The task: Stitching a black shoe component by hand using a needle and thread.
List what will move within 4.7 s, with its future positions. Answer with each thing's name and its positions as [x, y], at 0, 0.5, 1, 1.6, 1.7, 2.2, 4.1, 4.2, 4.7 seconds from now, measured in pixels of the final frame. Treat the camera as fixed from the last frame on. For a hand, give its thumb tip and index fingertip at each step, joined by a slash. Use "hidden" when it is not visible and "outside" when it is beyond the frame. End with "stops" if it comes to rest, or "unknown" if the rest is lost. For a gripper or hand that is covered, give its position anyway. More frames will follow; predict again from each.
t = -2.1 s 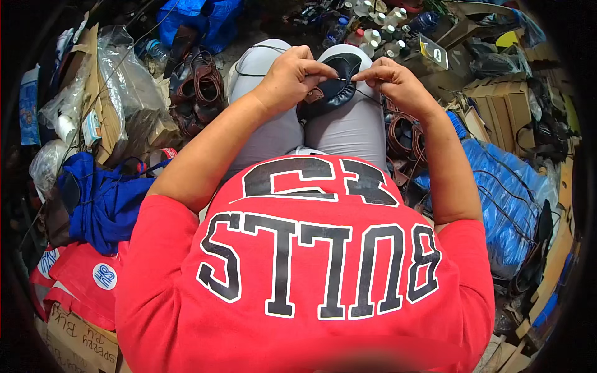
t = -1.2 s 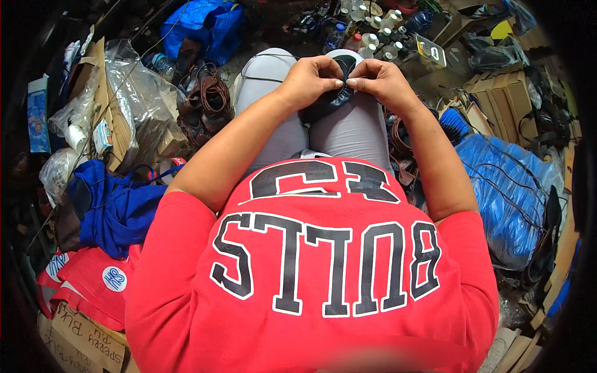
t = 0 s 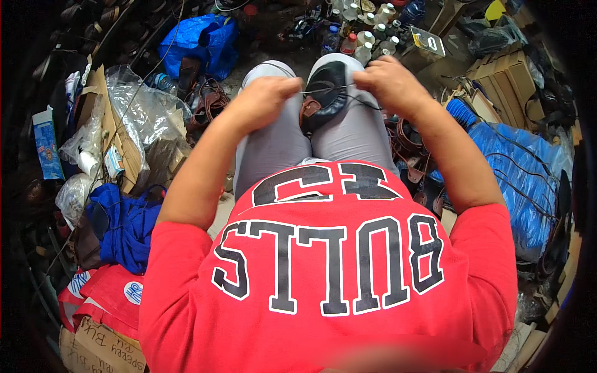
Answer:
long black thread: [347, 88] [255, 82] [355, 81] [357, 84] [355, 86] [360, 92] [354, 83] [355, 79] [353, 89]
left hand: [285, 97]/[285, 94] [307, 117]/[309, 119] [118, 129]/[116, 117] [199, 98]/[203, 97] [226, 88]/[220, 73] [333, 87]/[330, 82] [254, 66]/[255, 63] [321, 115]/[316, 101] [313, 96]/[317, 85]
right hand: [368, 89]/[369, 90] [343, 93]/[336, 94] [502, 93]/[499, 74] [413, 81]/[409, 86] [406, 82]/[396, 68] [355, 84]/[351, 81] [402, 86]/[399, 64] [365, 70]/[354, 49] [336, 75]/[351, 78]

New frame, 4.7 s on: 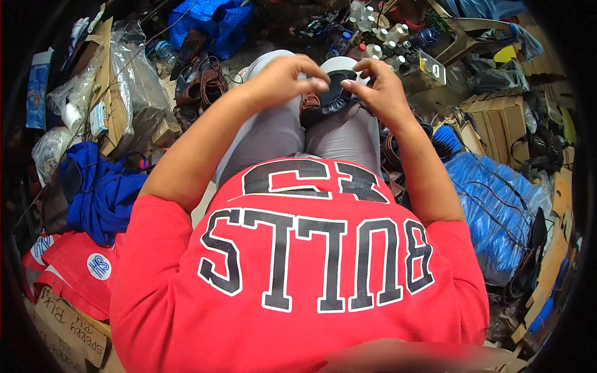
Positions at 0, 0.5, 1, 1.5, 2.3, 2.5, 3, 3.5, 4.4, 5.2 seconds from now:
metal sewing needle: hidden [361, 107] [349, 95] [349, 95] [345, 90] [349, 92] [343, 91] stops
long black thread: [360, 94] [356, 105] [363, 117] [364, 116] [367, 124] [365, 113] [364, 125] [276, 75] [362, 113] [259, 76]
left hand: [320, 92]/[327, 83] [349, 92]/[345, 85] [335, 89]/[347, 85] [334, 89]/[348, 86] [339, 88]/[348, 80] [308, 85]/[321, 69] [326, 86]/[336, 70] [234, 58]/[245, 50] [317, 92]/[328, 86] [329, 95]/[334, 88]
right hand: [348, 77]/[360, 84] [369, 112]/[377, 125] [371, 109]/[362, 97] [369, 105]/[361, 97] [359, 101]/[349, 93] [371, 100]/[356, 92] [354, 100]/[348, 91] [357, 114]/[345, 99] [379, 108]/[352, 94] [353, 102]/[346, 91]

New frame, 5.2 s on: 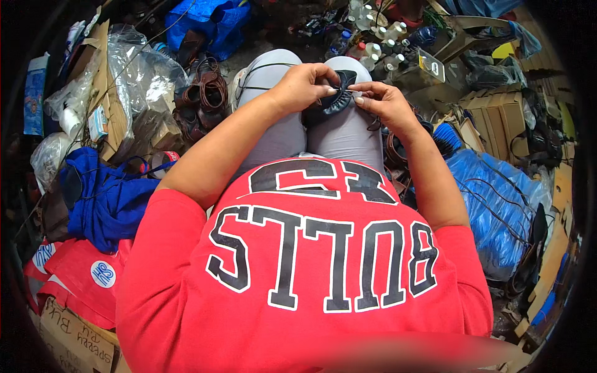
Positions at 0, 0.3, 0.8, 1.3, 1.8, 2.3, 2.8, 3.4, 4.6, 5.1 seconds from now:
metal sewing needle: [337, 88] [348, 95] [367, 112] [397, 98] hidden hidden hidden hidden [348, 92] hidden
long black thread: [261, 76] [371, 125] [362, 100] [369, 91] [265, 60] [366, 86] [367, 94] [364, 94] [361, 97] [359, 100]
left hand: [331, 94]/[336, 88] [336, 95]/[333, 90] [328, 88]/[332, 87] [331, 89]/[333, 87] [317, 87]/[319, 86] [297, 37]/[301, 46] [56, 110]/[52, 111] [244, 77]/[241, 84] [342, 90]/[343, 86] [333, 90]/[347, 84]
right hand: [356, 101]/[349, 90] [357, 95]/[360, 95] [374, 116]/[372, 117] [393, 86]/[391, 93] [359, 95]/[356, 94] [392, 41]/[377, 45] [502, 139]/[504, 134] [396, 96]/[396, 107] [358, 99]/[356, 93] [363, 96]/[353, 94]

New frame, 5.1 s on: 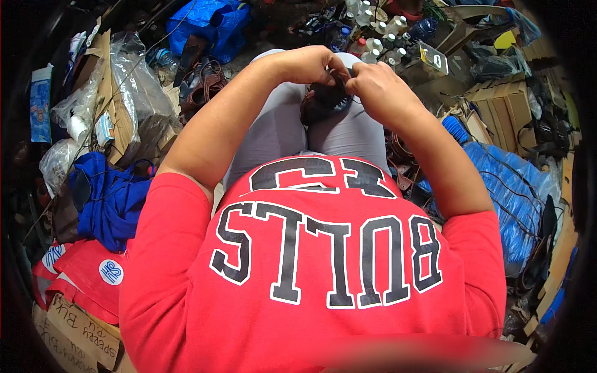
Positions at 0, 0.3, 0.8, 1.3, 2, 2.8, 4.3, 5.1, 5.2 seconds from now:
metal sewing needle: hidden hidden hidden hidden [386, 85] [353, 87] [349, 85] stops
long black thread: [358, 95] [356, 96] [358, 80] [364, 96] stops
left hand: [331, 86]/[346, 80] [317, 83]/[316, 65] [289, 18]/[290, 44] [269, 33]/[275, 33] [346, 79]/[340, 73] [340, 82]/[351, 78] [317, 88]/[328, 81] [323, 87]/[336, 83] [322, 89]/[333, 83]
right hand: [361, 90]/[351, 90] [359, 84]/[358, 86] [403, 55]/[393, 68] [414, 98]/[413, 81] [394, 97]/[399, 110] [370, 96]/[361, 88] [366, 92]/[353, 85] [366, 95]/[351, 86] [363, 97]/[352, 86]

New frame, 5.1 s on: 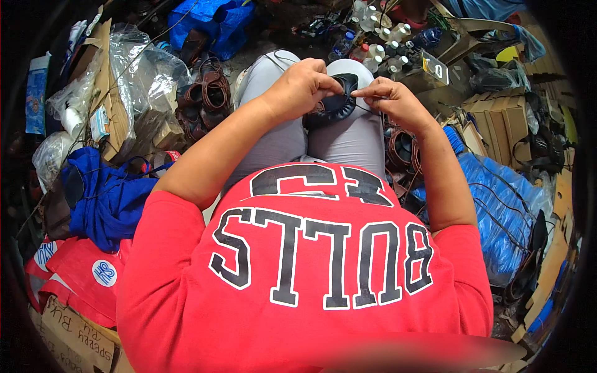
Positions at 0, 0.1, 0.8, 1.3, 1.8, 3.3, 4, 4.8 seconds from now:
metal sewing needle: [350, 94] [349, 92] [335, 88] hidden hidden hidden hidden hidden
metal sewing needle: [338, 92] [337, 92] [361, 90] hidden hidden hidden hidden hidden
long black thread: [366, 108] [365, 108] [366, 106] [370, 93] [357, 103] [367, 96] [292, 78] [365, 88]
left hand: [327, 94]/[341, 91] [326, 96]/[337, 90] [331, 91]/[326, 87] [338, 88]/[339, 85] [328, 91]/[329, 89] [232, 89]/[246, 69] [262, 78]/[259, 89] [319, 85]/[325, 64]
right hand: [369, 105]/[355, 95] [366, 106]/[356, 94] [368, 91]/[371, 92] [387, 76]/[390, 70] [366, 92]/[359, 91] [429, 114]/[427, 90] [358, 112]/[358, 105] [395, 87]/[387, 77]

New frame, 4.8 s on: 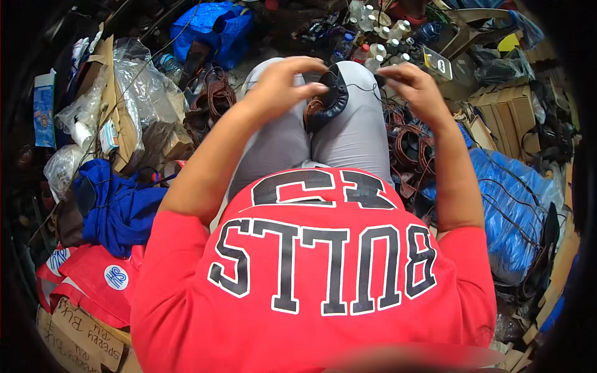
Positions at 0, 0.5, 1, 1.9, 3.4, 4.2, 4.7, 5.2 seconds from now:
black leather shoe upper: [329, 99] [334, 100] [335, 104] [329, 97] [327, 107] [330, 105] [341, 102] [332, 103]
long black thread: [364, 89] [364, 93] [364, 109] [364, 78] hidden [372, 137] [382, 130] [371, 112]
left hand: [316, 89]/[321, 68] [346, 87]/[346, 85] [339, 96]/[352, 91] [309, 35]/[314, 62] [342, 97]/[343, 86] [319, 126]/[323, 113] [333, 124]/[331, 111] [350, 88]/[352, 84]
right hand: [394, 85]/[385, 76] [365, 92]/[359, 87] [370, 101]/[366, 100] [400, 52]/[385, 55] [345, 107]/[357, 118] [344, 95]/[353, 92] [356, 91]/[357, 95] [374, 103]/[369, 95]

